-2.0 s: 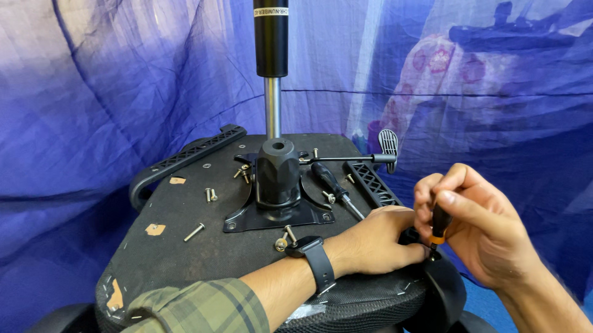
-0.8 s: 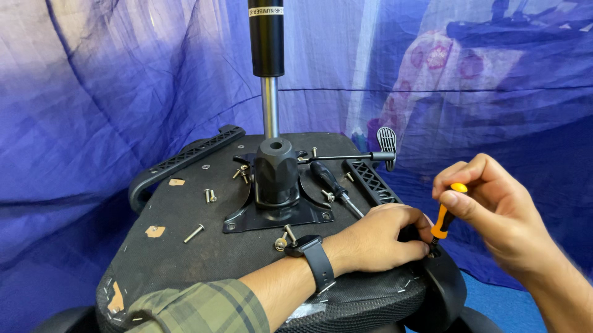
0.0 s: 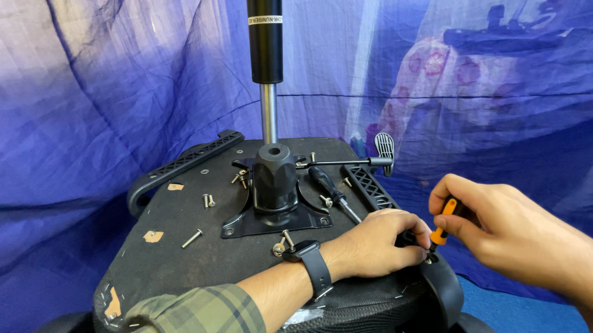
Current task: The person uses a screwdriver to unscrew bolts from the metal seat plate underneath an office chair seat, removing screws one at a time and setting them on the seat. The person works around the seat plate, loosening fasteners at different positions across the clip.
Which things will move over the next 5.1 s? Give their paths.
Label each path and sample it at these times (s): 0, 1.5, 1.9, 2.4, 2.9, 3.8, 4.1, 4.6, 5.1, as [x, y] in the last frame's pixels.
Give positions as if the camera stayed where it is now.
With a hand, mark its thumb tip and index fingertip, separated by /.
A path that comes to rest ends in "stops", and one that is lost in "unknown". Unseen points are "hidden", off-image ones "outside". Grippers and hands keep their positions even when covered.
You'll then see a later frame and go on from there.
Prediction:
orange and black screwdriver: [443, 226] [450, 228] [447, 228] [448, 190] [429, 184] [419, 194] [418, 192] [415, 192] [409, 173]
left hand: [423, 257]/[422, 246] [426, 259]/[425, 248] [425, 259]/[423, 249] [424, 237]/[425, 228] [353, 185]/[353, 184] [351, 177]/[354, 179] [341, 167]/[345, 166] [343, 196]/[343, 187] [346, 198]/[347, 183]
right hand: [434, 221]/[442, 211] [435, 221]/[457, 220] [443, 227]/[451, 215] [440, 181]/[452, 181] [405, 193]/[412, 200] [385, 211]/[398, 203] [388, 201]/[402, 205] [388, 201]/[402, 198] [385, 184]/[396, 179]

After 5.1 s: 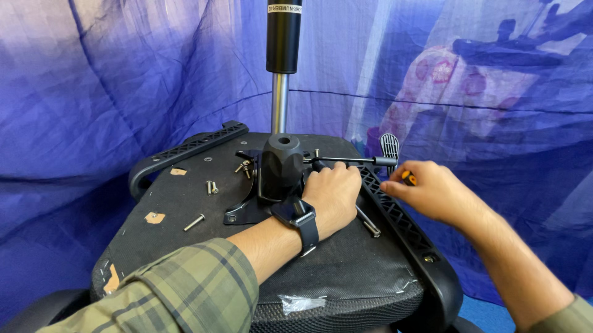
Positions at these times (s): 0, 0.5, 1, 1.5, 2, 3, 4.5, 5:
orange and black screwdriver: [409, 178] [356, 131] [315, 140] [316, 130] [385, 154] [395, 172] [410, 164] [405, 172]
long silver bolt: [317, 153] [317, 153] hidden hidden hidden [374, 184] [387, 177] [381, 183]
left hand: [345, 199]/[347, 184] [345, 191]/[345, 184] [354, 192]/[346, 185] [353, 191]/[345, 184] [353, 191]/[353, 191] [351, 196]/[350, 198] [361, 194]/[368, 182] [360, 194]/[360, 187]
right hand: [385, 187]/[395, 183] [343, 146]/[350, 141] [315, 154]/[314, 143] [317, 138]/[317, 134] [371, 171]/[375, 168] [375, 177]/[388, 179] [389, 169]/[389, 173] [388, 184]/[385, 176]

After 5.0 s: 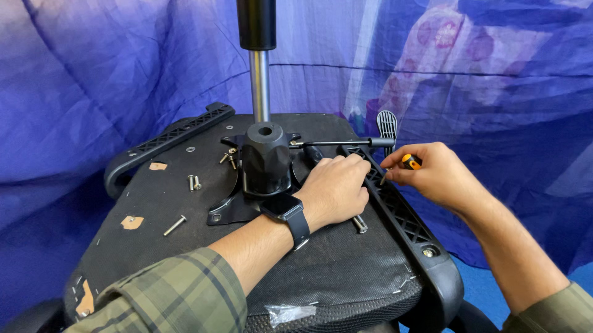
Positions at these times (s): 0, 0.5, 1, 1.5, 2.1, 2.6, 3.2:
orange and black screwdriver: [410, 163] [410, 160] [405, 158] [407, 152] [399, 160] stops
left hand: [360, 189]/[360, 181] [358, 190]/[355, 173] [356, 190]/[353, 173] [356, 186]/[364, 174] [362, 191]/[367, 177] [364, 194]/[368, 178] [360, 187]/[372, 175]
right hand: [392, 176]/[388, 167] [388, 174]/[386, 169] [384, 175]/[383, 172] [390, 173]/[388, 167] [383, 177]/[383, 174] [383, 183]/[382, 173] [385, 188]/[383, 177]

